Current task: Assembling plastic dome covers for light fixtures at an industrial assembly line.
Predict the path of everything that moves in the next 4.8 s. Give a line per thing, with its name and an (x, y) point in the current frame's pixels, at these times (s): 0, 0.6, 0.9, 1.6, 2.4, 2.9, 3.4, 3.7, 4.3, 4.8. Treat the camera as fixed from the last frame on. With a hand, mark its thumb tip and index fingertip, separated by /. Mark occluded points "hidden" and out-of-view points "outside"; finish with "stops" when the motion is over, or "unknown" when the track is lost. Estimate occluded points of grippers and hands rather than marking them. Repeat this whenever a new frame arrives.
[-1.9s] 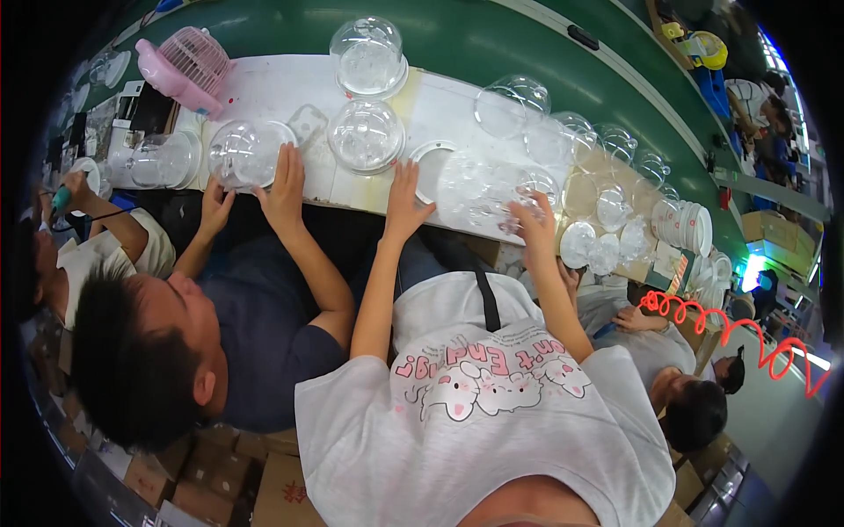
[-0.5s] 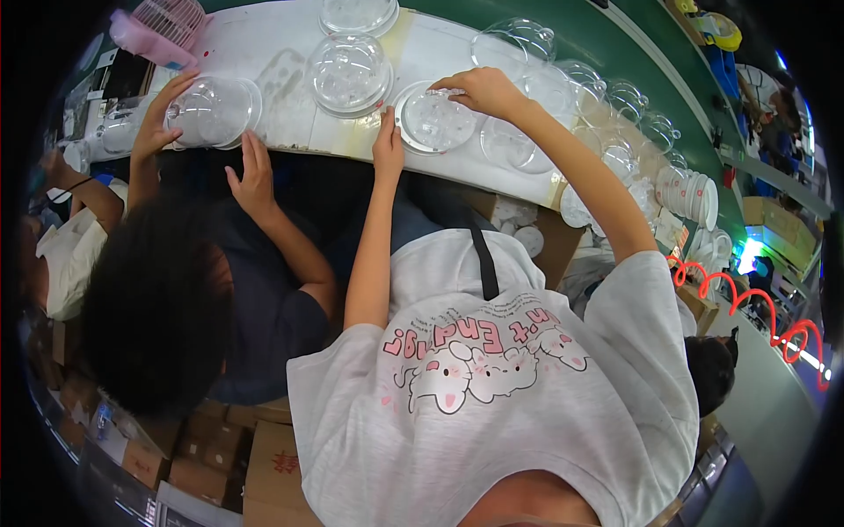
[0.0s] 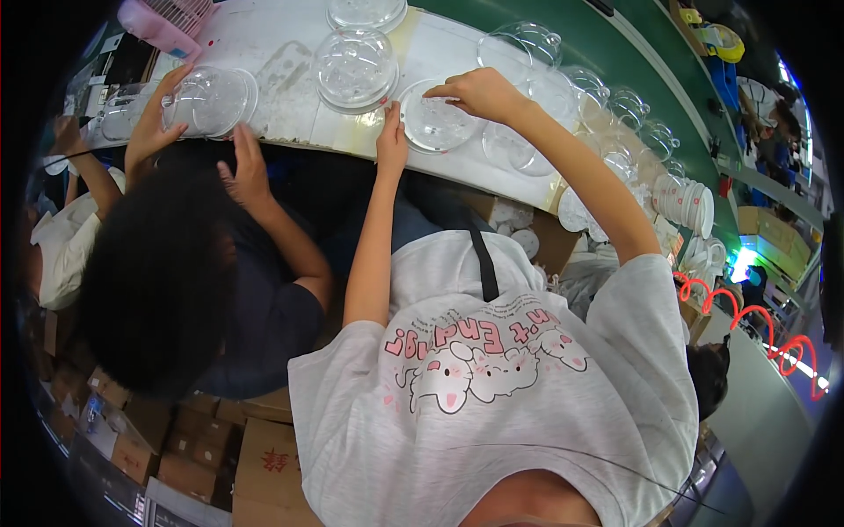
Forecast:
clear dome assembly with white base: (355, 69) (355, 69) (355, 69) (348, 65) (252, 97) stops
white plastic base ring: (438, 115) (436, 121) (439, 119) (435, 122) (375, 75) (371, 78) stops
clear ornament insert on white disc: (442, 115) (437, 118) (440, 117) (436, 120) (375, 74) (372, 76) stops
clear plastic dome cover: (517, 54) (517, 54) (517, 54) (517, 54) (525, 53) (467, 33) (399, 23) (366, 53) (363, 62) (363, 61)
left hand: (401, 122)/(398, 100) (399, 123)/(398, 103) (404, 124)/(401, 103) (374, 98)/(310, 81) (382, 121)/(329, 98) (387, 114)/(331, 88) (389, 111)/(330, 90) (391, 106)/(327, 89) unknown
right hand: (453, 100)/(429, 96) (450, 105)/(428, 97) (448, 106)/(430, 98) (435, 166)/(465, 140) (548, 44)/(573, 42) (476, 23)/(497, 18) (406, 12)/outside (365, 41)/(371, 24) (362, 55)/(360, 42) (369, 52)/(357, 44)

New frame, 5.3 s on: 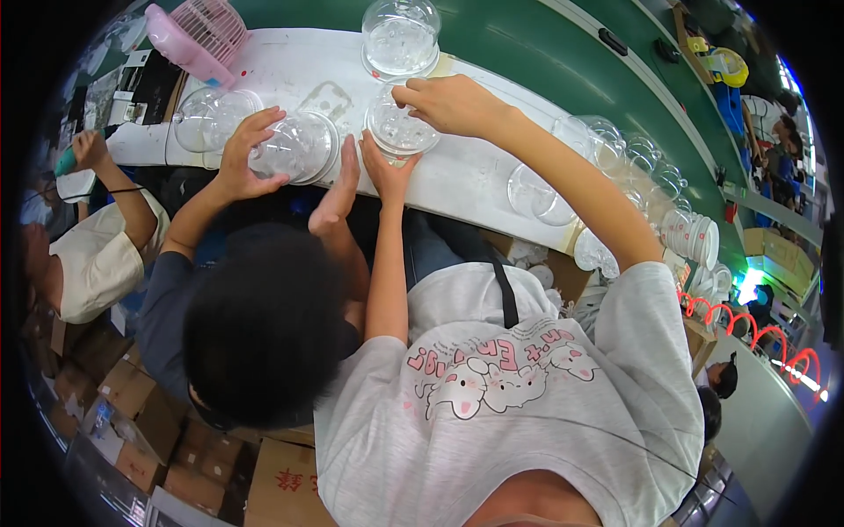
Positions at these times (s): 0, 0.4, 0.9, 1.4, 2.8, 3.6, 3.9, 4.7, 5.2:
white plastic base ring: (402, 124) (402, 122) (402, 132) (339, 128) (370, 113) stops
clear ornament insert on white disc: (402, 123) (403, 120) (403, 131) (338, 127) (368, 111) stops
clear plastic dome cover: (402, 116) (409, 111) (383, 129) (317, 127) (365, 107) stops
white plastic base ring: hidden hidden hidden (708, 247) (431, 145) (458, 150) (458, 150) (454, 150) (466, 136)
clear ornament insert on white disc: hidden hidden (598, 250) (598, 250) (558, 237) (530, 168) (494, 168) (553, 141) (512, 133)
left hand: (422, 154)/(366, 130) (423, 150)/(366, 128) (377, 150)/(335, 118) (372, 186)/(347, 163) (411, 140)/(389, 129) (492, 152)/(505, 148) (451, 146)/(474, 146) (456, 185)/(442, 137) (474, 175)/(441, 117)
right hand: (411, 112)/(406, 100) (407, 118)/(395, 91) (597, 215)/(611, 200) (703, 267)/(708, 261) (579, 249)/(587, 238) (582, 194)/(586, 181) (552, 179)/(554, 150) (595, 150)/(586, 140) (542, 123)/(546, 114)

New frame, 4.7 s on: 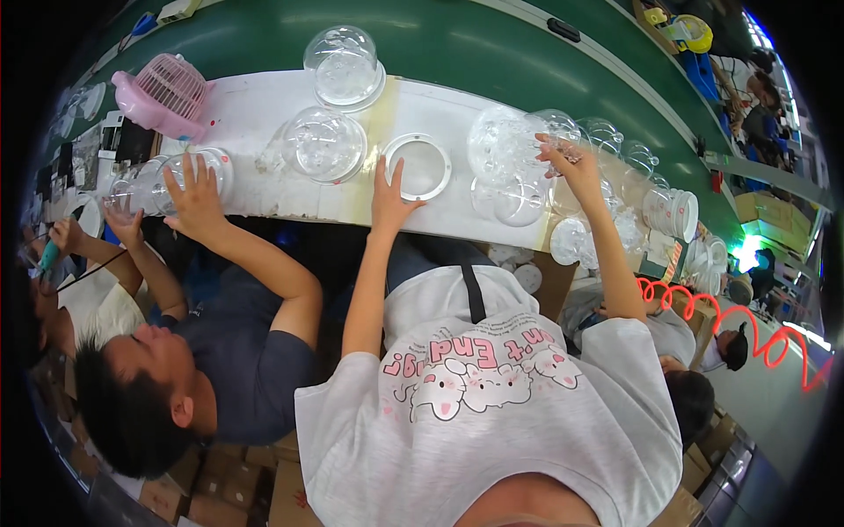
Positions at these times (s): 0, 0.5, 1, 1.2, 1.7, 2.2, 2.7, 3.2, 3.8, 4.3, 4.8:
white plastic base ring: (415, 167) (425, 152) (425, 158) (429, 158) (430, 158) (420, 158) (422, 157) (423, 155) hidden hidden (424, 153)
clear ornament insert on white disc: (505, 144) (462, 144) (432, 155) (430, 155) (432, 156) (420, 156) (423, 154) (426, 153) hidden hidden (428, 152)
clear plastic dome cover: (509, 195) (509, 195) (509, 195) (509, 195) (509, 195) (504, 196) (510, 183) (437, 140) (426, 147) (429, 146) (436, 148)
left hand: (422, 201)/(401, 157) (438, 188)/(397, 138) (429, 192)/(389, 148) (428, 192)/(392, 151) (427, 191)/(400, 149) (418, 189)/(391, 150) stops
right hand: (545, 145)/(537, 137) (489, 129)/(494, 119) (448, 140)/(445, 132) (441, 145)/(437, 138) (438, 145)/(434, 138) (515, 197)/(529, 180) (536, 180)/(548, 176) (444, 137)/(455, 124) (434, 144)/(445, 133) (436, 148)/(445, 135) (442, 142)/(453, 131)

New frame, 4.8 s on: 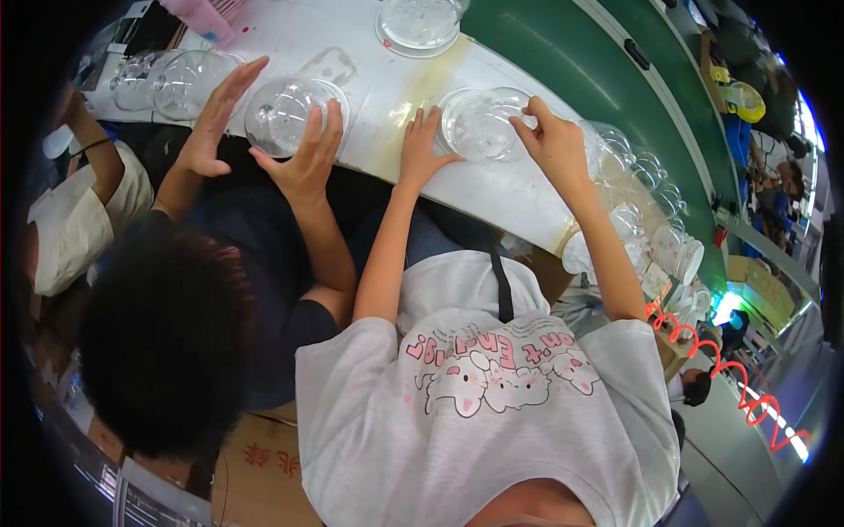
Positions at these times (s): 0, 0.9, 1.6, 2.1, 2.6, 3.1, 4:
right hand: (512, 122)/(526, 114) (505, 119)/(528, 120) (504, 116)/(526, 119) (498, 123)/(521, 120) (499, 119)/(520, 120) (513, 150)/(538, 93) (495, 170)/(521, 117)

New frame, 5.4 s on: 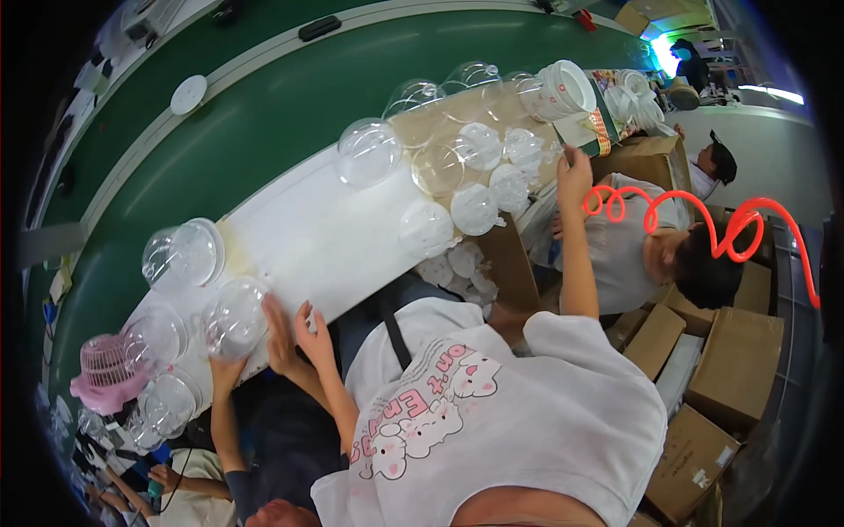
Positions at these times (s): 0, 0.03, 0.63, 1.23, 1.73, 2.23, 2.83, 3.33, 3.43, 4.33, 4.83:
white plastic base ring: (574, 86) (574, 86) (605, 75) (320, 268) (312, 261) stops
clear ornament insert on white disc: (426, 228) (426, 228) (426, 228) (428, 229) (412, 241) (340, 263) (331, 244) (316, 252) stops
left hand: (318, 311)/(308, 302) (317, 309)/(309, 300) (339, 280)/(333, 268) (303, 282)/(294, 276) (308, 282)/(299, 272) (307, 300)/(321, 265) (311, 299)/(284, 295) unknown
right hand: (555, 160)/(558, 152) (567, 151)/(572, 141) (605, 98)/(605, 96) (442, 258)/(431, 237) (426, 239)/(416, 219) (345, 283)/(339, 260) (328, 243)/(321, 235) (308, 250)/(303, 242) (309, 251)/(303, 245) stops

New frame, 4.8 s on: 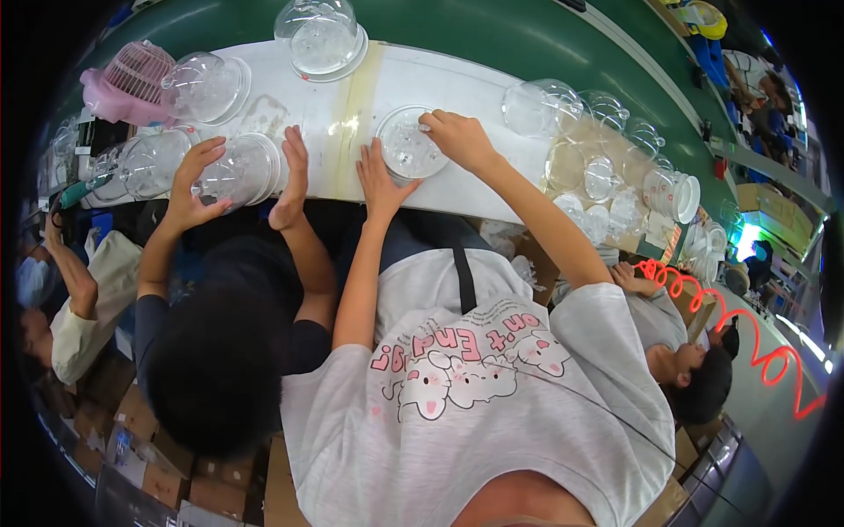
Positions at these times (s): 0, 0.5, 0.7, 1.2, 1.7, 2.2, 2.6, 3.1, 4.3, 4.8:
clear plastic dome cover: (541, 108) (541, 108) (541, 108) (541, 108) (541, 108) (536, 109) (540, 109) (429, 111) (408, 128) (408, 132)
right hand: (427, 131)/(428, 124) (428, 120)/(431, 113) (433, 119)/(436, 110) (425, 124)/(423, 115) (427, 123)/(429, 115) (541, 94)/(561, 87) (564, 99)/(580, 104) (433, 112)/(458, 99) (408, 132)/(426, 119) (407, 138)/(426, 123)

